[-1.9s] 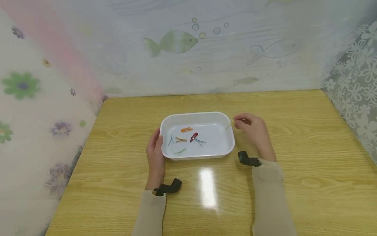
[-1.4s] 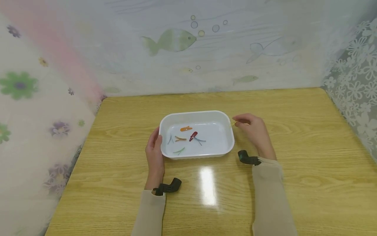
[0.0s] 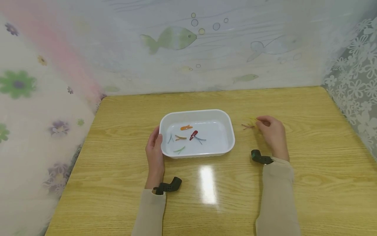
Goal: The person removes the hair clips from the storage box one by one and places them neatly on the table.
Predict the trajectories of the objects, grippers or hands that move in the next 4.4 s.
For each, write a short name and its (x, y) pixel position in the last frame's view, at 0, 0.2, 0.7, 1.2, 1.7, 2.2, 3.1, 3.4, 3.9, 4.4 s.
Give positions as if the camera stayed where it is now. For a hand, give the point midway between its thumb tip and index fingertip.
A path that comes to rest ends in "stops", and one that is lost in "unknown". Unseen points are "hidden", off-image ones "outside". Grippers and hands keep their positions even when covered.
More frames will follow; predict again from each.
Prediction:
yellow hair clip: (254, 121) (256, 122) (259, 126) stops
right hand: (255, 120) (257, 122) (261, 124) (262, 125) (263, 123) (262, 114) (236, 118) (222, 123) (200, 131) (193, 132)

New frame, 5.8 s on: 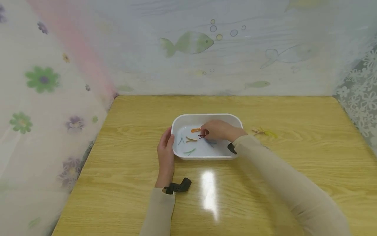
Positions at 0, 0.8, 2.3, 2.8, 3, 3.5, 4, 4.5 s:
dark red hair clip: (203, 136) (207, 129) (237, 127) (245, 125) (249, 124) (260, 122) (270, 125) (276, 128)
right hand: (203, 137) (206, 131) (237, 129) (245, 127) (248, 126) (260, 123) (269, 126) (277, 128)

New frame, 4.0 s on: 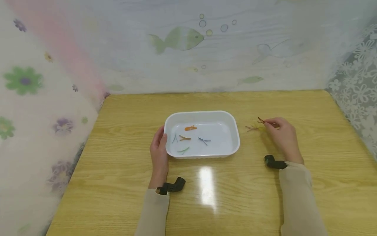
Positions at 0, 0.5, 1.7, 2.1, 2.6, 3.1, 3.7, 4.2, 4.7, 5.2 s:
dark red hair clip: (263, 121) (269, 124) (271, 129) stops
right hand: (262, 122) (270, 124) (271, 130) (272, 128) (276, 124) (270, 119) (253, 117) (253, 117) (250, 118) (244, 122)

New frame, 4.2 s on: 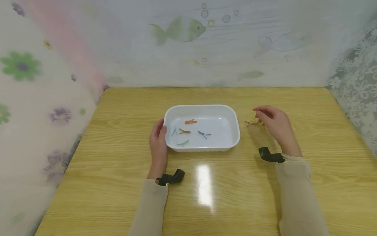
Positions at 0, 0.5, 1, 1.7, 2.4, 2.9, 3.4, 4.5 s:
right hand: (254, 111) (251, 112) (244, 116) (229, 119) (207, 128) (201, 133) (203, 135) (204, 136)

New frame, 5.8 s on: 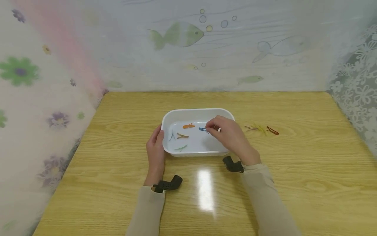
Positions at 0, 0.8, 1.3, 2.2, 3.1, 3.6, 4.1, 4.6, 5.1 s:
blue hair clip: (204, 129) (223, 122) (239, 119) (247, 125) (244, 128) stops
right hand: (204, 131) (223, 123) (238, 117) (247, 120) (246, 124) (246, 123) (246, 120) (245, 117) (242, 116)

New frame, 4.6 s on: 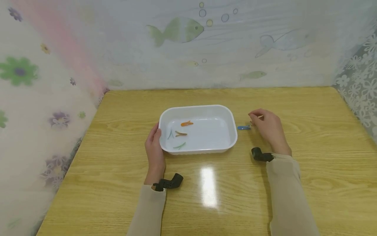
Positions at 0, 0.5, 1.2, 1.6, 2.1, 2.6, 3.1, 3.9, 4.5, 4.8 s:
right hand: (247, 114) (244, 113) (223, 116) (207, 121) (190, 135) (180, 138) (178, 141) (179, 145) (181, 142) (181, 138)

